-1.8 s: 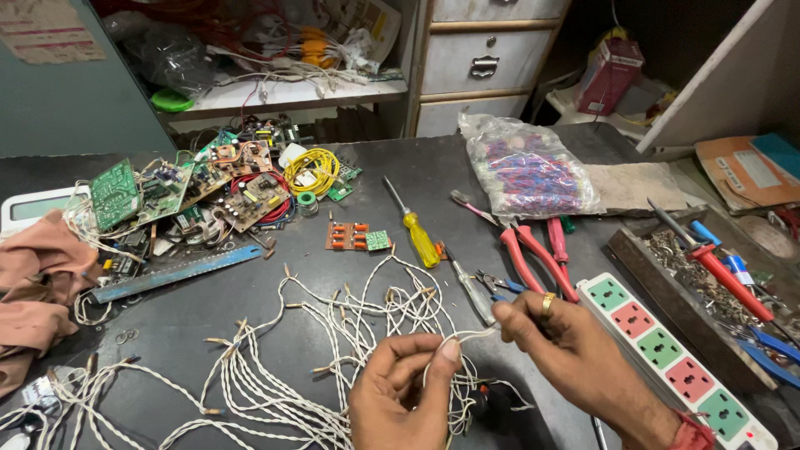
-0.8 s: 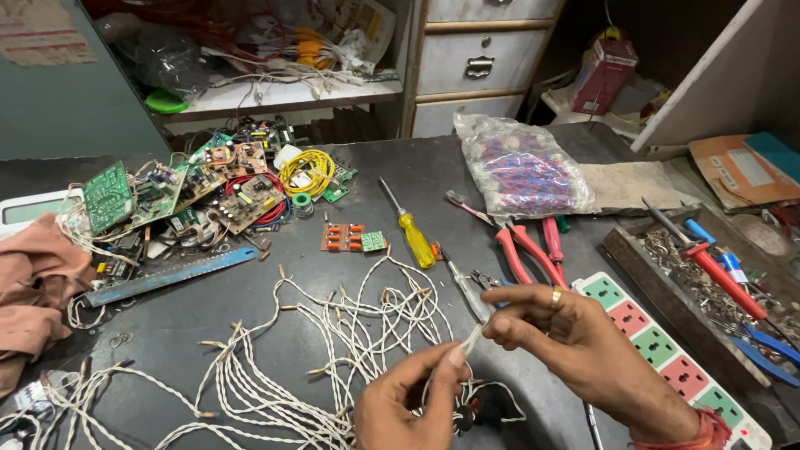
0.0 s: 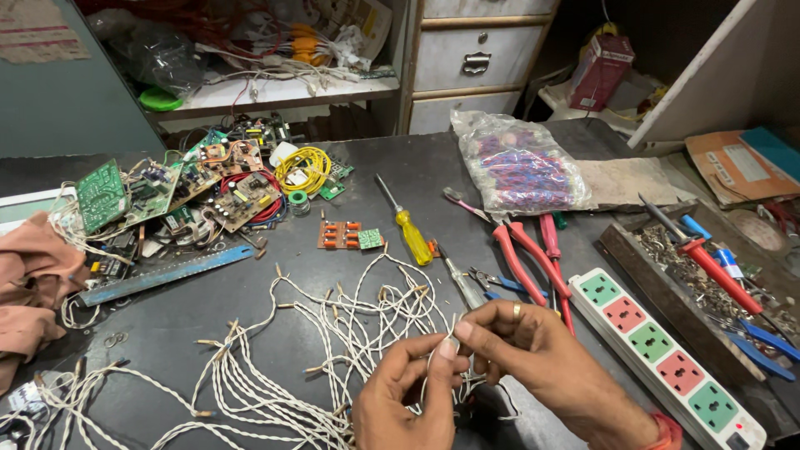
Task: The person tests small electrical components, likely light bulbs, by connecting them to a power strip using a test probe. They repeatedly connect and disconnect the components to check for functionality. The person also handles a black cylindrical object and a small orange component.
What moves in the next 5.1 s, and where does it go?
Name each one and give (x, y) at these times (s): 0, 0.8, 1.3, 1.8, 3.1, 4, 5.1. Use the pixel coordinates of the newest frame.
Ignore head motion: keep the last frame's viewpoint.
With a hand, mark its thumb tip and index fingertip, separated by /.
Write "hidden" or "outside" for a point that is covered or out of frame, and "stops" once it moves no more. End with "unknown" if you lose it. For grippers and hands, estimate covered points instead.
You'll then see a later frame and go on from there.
white twisted-wire string lights with black controller: (325, 368) (324, 369) (324, 368) (322, 372) (325, 371) (338, 358) (456, 313)
left hand: (450, 344)/(444, 337) (436, 348)/(433, 332) (442, 355)/(442, 338) (443, 354)/(445, 341) (422, 343)/(419, 327) (426, 342)/(423, 325) (661, 281)/(669, 270)
right hand: (465, 332)/(455, 343) (485, 303)/(457, 297) (477, 315)/(465, 313) (476, 317)/(464, 309) (466, 343)/(461, 351) (481, 336)/(478, 312) (717, 329)/(709, 324)

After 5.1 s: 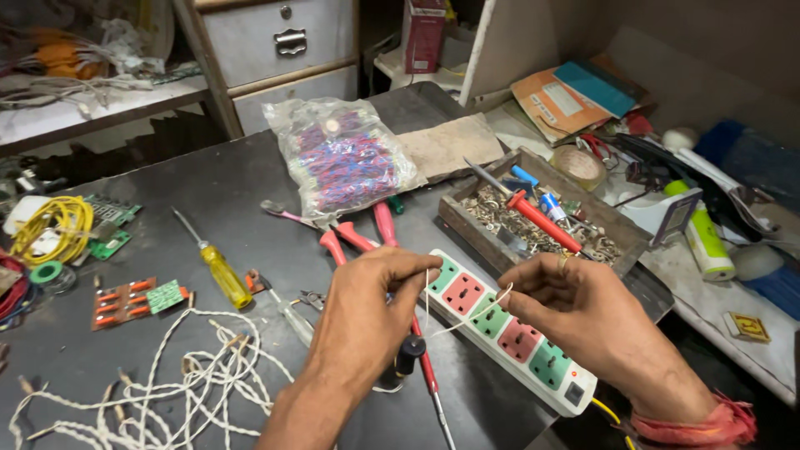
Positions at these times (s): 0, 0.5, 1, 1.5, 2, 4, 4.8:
white twisted-wire string lights with black controller: (181, 394) (191, 383) (192, 383) (193, 383) (192, 382) (199, 410) (199, 410)
left hand: (426, 272)/(435, 255) (459, 296)/(465, 273) (467, 291)/(467, 256) (464, 306)/(472, 269) (464, 305)/(471, 282) unknown
right hand: (503, 299)/(502, 292) (513, 319)/(511, 311) (513, 320)/(510, 314) (502, 317)/(508, 317) (501, 335)/(507, 325) (494, 323)/(516, 339) (384, 319)/(395, 304)

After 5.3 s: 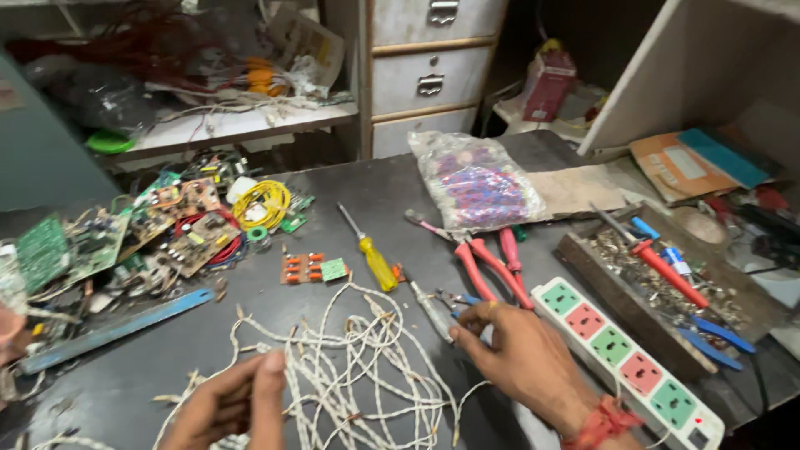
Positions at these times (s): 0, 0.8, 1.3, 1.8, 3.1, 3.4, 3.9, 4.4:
white twisted-wire string lights with black controller: (328, 373) (328, 373) (328, 373) (337, 381) (312, 379) (316, 376) (313, 376) (309, 372)
clear-handled tester screwdriver: (428, 309) (525, 248) (494, 366) (472, 380) (495, 340) (484, 354) stops
left hand: (276, 357)/(260, 362) (304, 363)/(291, 360) (312, 365)/(298, 360) (320, 366)/(304, 361) (424, 404)/(419, 391) (412, 383)/(403, 377) (422, 391)/(408, 367) (442, 411)/(426, 391)
right hand: (454, 335)/(464, 321) (555, 252)/(549, 249) (455, 396)/(470, 388) (435, 413)/(462, 396) (443, 365)/(454, 366) (441, 404)/(430, 371) (440, 386)/(437, 378) (448, 381)/(444, 376)

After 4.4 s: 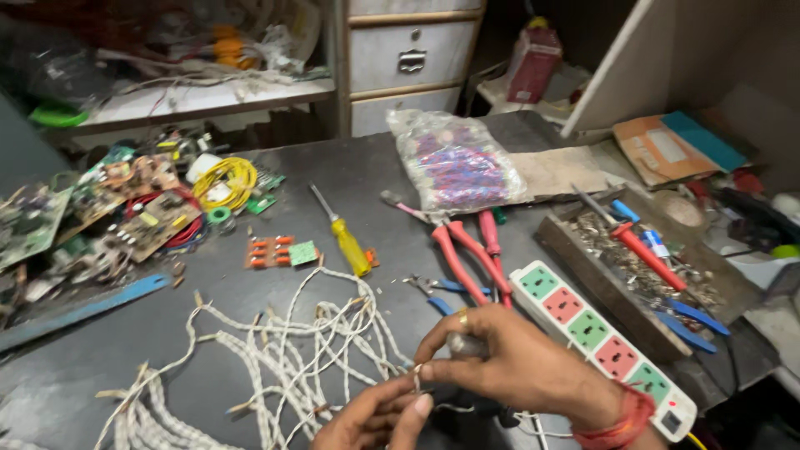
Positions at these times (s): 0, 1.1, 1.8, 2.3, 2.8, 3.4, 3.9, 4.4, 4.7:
white twisted-wire string lights with black controller: (281, 365) (312, 357) (319, 360) (248, 370) (227, 394) (215, 398) (210, 395) (189, 393) (181, 401)
clear-handled tester screwdriver: (465, 345) (553, 311) (562, 299) (564, 302) (569, 311) (567, 326) (486, 321) (438, 341) (432, 337)
left hand: (417, 402)/(402, 381) (313, 384)/(302, 365) (322, 281)/(319, 281) (13, 294)/(7, 280) unknown
right hand: (421, 374)/(418, 368) (509, 331)/(514, 323) (517, 318)/(523, 315) (525, 324)/(530, 322) (526, 334)/(531, 329) (535, 347)/(537, 339) (442, 331)/(441, 325) (392, 360)/(394, 359) (402, 357)/(395, 352)

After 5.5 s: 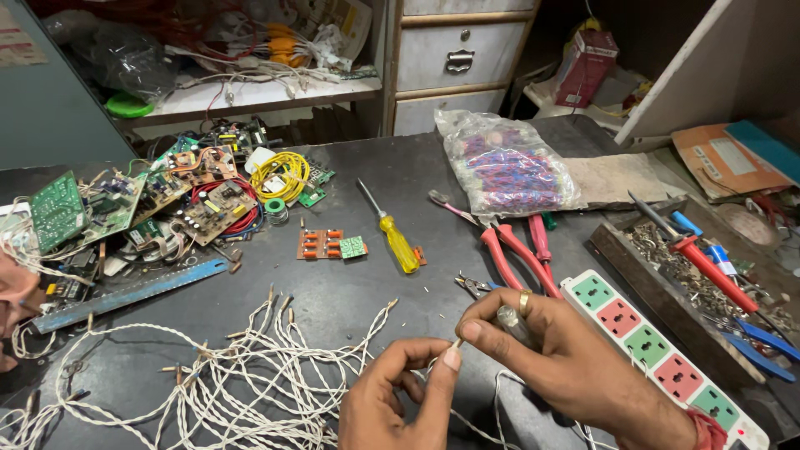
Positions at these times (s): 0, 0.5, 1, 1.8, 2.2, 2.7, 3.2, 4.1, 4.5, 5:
clear-handled tester screwdriver: (512, 321) (514, 318) (574, 287) (561, 306) (562, 306) (556, 305) (555, 304) (549, 306) (542, 302) (540, 304)
right hand: (472, 332)/(464, 338) (467, 324)/(467, 331) (592, 255)/(554, 295) (686, 254)/(646, 298) (680, 256)/(642, 301) (674, 258)/(633, 302) (674, 260)/(639, 303) (674, 270)/(639, 302) (660, 263)/(632, 298) (653, 259)/(630, 294)

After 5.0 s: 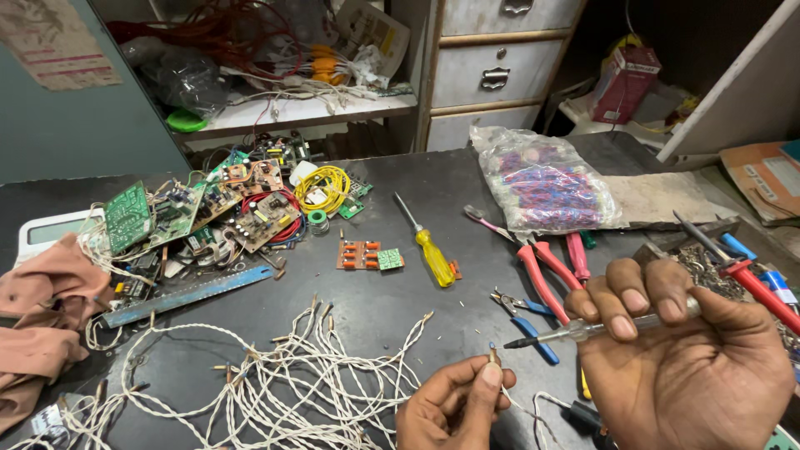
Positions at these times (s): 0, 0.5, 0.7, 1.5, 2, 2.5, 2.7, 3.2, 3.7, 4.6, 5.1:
white twisted-wire string lights with black controller: (306, 382) (307, 385) (305, 387) (309, 378) (311, 374) (310, 378) (301, 376) (331, 366) (359, 340) (377, 359) (377, 358)
clear-handled tester screwdriver: (592, 328) (594, 312) (593, 312) (596, 316) (594, 316) (595, 317) (597, 316) outside outside (771, 399) (765, 385)
left hand: (493, 367)/(492, 362) (491, 346)/(493, 334) (492, 342)/(494, 332) (492, 351)/(493, 342) (494, 349)/(494, 345) (497, 351)/(496, 349) (493, 355)/(493, 347) (489, 349)/(487, 344) (470, 354)/(462, 349) (473, 376)/(461, 372) (480, 370)/(467, 371)
right hand: (718, 288)/(692, 323) (730, 282)/(688, 314) (730, 286)/(693, 315) (734, 288)/(695, 309) (731, 291)/(685, 303) (730, 292)/(688, 303) (730, 293)/(690, 307) outside (766, 426)/(774, 416) (731, 383)/(722, 366) (719, 369)/(730, 355)

